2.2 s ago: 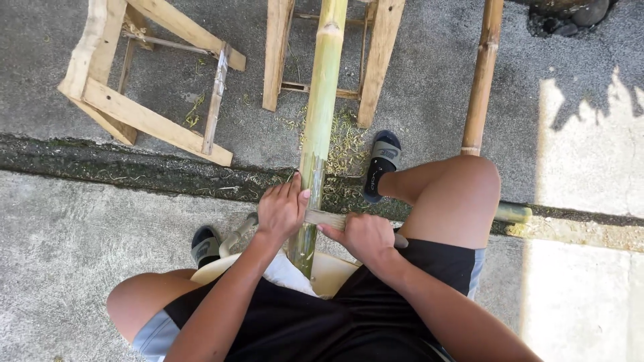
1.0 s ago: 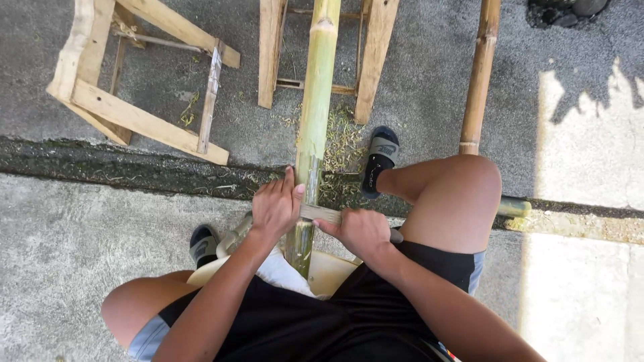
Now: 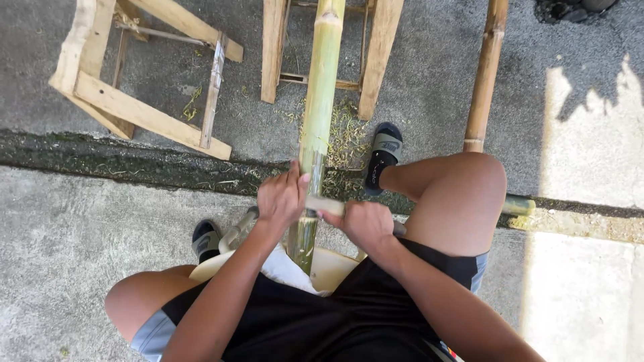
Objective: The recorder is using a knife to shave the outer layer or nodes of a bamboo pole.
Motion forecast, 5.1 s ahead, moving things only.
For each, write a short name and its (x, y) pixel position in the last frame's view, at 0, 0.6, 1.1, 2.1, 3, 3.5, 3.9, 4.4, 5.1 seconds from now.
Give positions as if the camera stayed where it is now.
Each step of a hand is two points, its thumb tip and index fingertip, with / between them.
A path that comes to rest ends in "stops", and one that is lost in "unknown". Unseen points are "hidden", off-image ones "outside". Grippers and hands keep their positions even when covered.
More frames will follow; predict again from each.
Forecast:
steel knife with dark handle: (330, 206) (333, 170) (331, 200) (330, 175) (331, 178) (328, 208) (378, 148) (350, 154) (324, 173)
left hand: (305, 175)/(294, 162) (310, 134)/(298, 123) (310, 167)/(295, 151) (310, 139)/(298, 137) (308, 142)/(293, 130) (301, 179)/(288, 164) (337, 156)/(308, 132) (323, 186)/(319, 182) (322, 204)/(288, 181)
right hand: (319, 218)/(352, 220) (322, 181)/(356, 189) (321, 211)/(354, 213) (321, 185)/(353, 190) (322, 186)/(355, 193) (319, 221)/(352, 220) (378, 144)/(368, 177) (357, 153)/(359, 185) (322, 175)/(355, 167)

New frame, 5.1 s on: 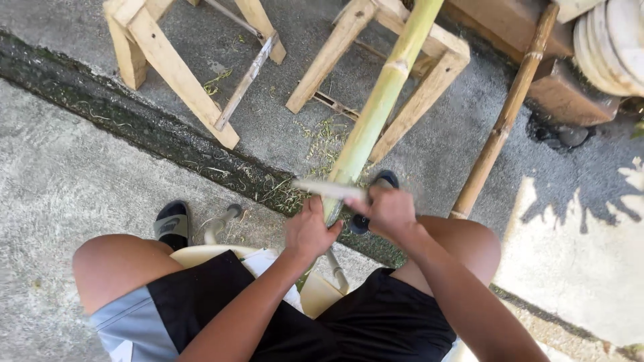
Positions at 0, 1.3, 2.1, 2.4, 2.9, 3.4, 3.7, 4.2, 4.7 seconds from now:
steel knife with dark handle: (352, 193) (378, 156) (340, 233) (343, 230) (351, 211) (349, 227) (348, 231) (354, 215) (356, 206)
green bamboo pole: (364, 136) (378, 126) (367, 125) stops
left hand: (339, 221)/(313, 187) (348, 216)/(321, 204) (344, 201)/(332, 189) (344, 194)/(332, 182) (347, 177)/(336, 177) (348, 187)/(337, 183) (348, 191)/(338, 183) (355, 177)/(341, 169) (358, 168)/(341, 158)
right hand: (353, 194)/(381, 198) (369, 163)/(415, 177) (325, 237)/(349, 245) (325, 234)/(350, 246) (335, 216)/(356, 227) (335, 230)/(357, 243) (333, 235)/(357, 247) (340, 220)/(359, 234) (344, 209)/(361, 227)

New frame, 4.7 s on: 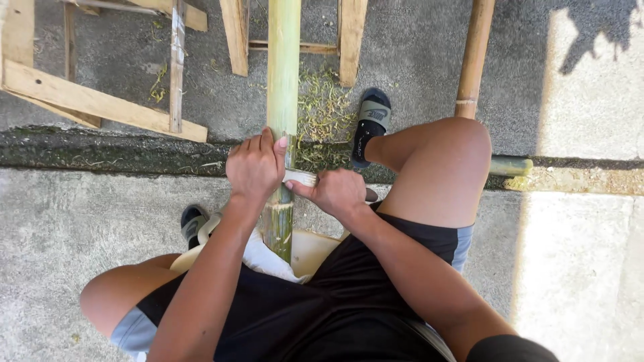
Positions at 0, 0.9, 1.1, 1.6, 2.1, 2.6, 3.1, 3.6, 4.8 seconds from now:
steel knife with dark handle: (304, 179) (302, 171) (301, 146) (300, 155) (297, 168) (300, 208) (300, 211) (302, 202) (302, 198)
left hand: (281, 141)/(267, 135) (283, 131)/(270, 124) (284, 98)/(272, 105) (281, 105)/(267, 110) (282, 120)/(266, 115) (282, 171)/(268, 161) (280, 177)/(267, 165) (282, 166)/(267, 156) (282, 160)/(268, 148)
right hand: (288, 190)/(326, 194) (287, 183)/(324, 190) (286, 161)/(322, 168) (286, 164)/(321, 171) (282, 173)/(316, 181) (288, 218)/(323, 215) (285, 220)/(322, 219) (287, 217)/(323, 213) (287, 209)/(322, 210)

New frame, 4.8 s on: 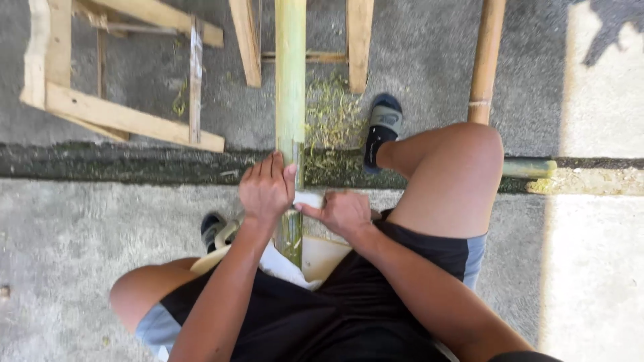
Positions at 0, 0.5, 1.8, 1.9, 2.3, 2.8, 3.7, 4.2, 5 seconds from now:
steel knife with dark handle: (311, 200) (312, 200) (313, 171) (312, 190) (315, 179) (323, 140) (302, 231) (308, 230) (311, 222)
left hand: (290, 164)/(278, 153) (291, 162)/(279, 149) (294, 127)/(280, 115) (292, 152)/(280, 139) (293, 138)/(281, 124) (288, 137)/(268, 104) (257, 208)/(283, 209) (256, 203)/(274, 198) (252, 194)/(276, 191)
right hand: (297, 211)/(332, 212) (297, 208)/(328, 211) (299, 187)/(332, 191) (299, 192)/(333, 194) (300, 182)/(334, 185) (321, 141)/(333, 172) (296, 240)/(330, 238) (301, 237)/(335, 234) (303, 230)/(338, 227)

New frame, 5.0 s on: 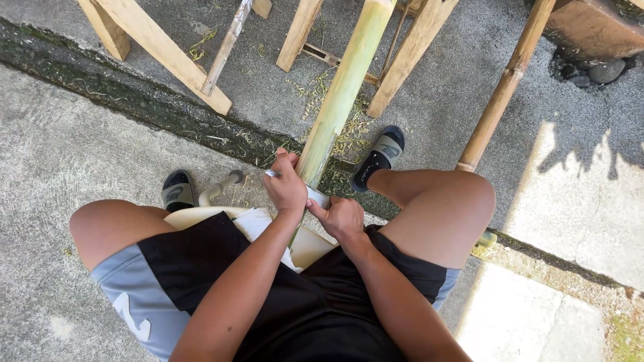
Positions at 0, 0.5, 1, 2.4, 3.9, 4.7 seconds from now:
steel knife with dark handle: (317, 198) (314, 198) (324, 170) (327, 181) (335, 152) (338, 144)
left hand: (281, 149)/(295, 157) (290, 148)/(297, 159) (309, 118)/(309, 132) (311, 134)/(310, 146) (328, 99)/(325, 118) (328, 90)/(328, 117)
right hand: (305, 203)/(332, 213) (304, 206)/(327, 218) (316, 175)/(340, 189) (319, 186)/(341, 201) (328, 161)/(346, 184) (329, 156)/(348, 179)

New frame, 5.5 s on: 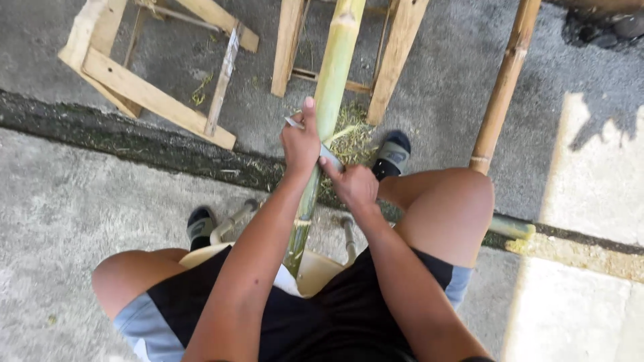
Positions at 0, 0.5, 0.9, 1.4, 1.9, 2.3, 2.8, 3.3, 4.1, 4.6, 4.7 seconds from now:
steel knife with dark handle: (330, 158) (340, 149) (355, 163) (301, 232) (293, 236) (303, 224) (303, 240) (310, 233) (308, 237) (310, 240) (312, 234)
green bamboo pole: (327, 101) (327, 101) (324, 120) stops
left hand: (310, 102)/(316, 128) (325, 95)/(318, 120) (322, 236)/(284, 197) (291, 227)/(297, 227) (261, 197)/(278, 218) (276, 183)/(288, 210) (276, 209)/(290, 217) (288, 192)/(295, 213) (278, 203)/(296, 218) (284, 202)/(292, 221) (286, 192)/(294, 216)
right hand: (320, 171)/(346, 191) (328, 161)/(350, 182) (356, 156)/(349, 186) (294, 242)/(321, 253) (287, 244)/(318, 251) (296, 233)/(324, 236) (297, 246)/(329, 250) (303, 241)/(329, 247) (302, 241)/(331, 250) (301, 250)/(332, 258) (303, 243)/(332, 249)

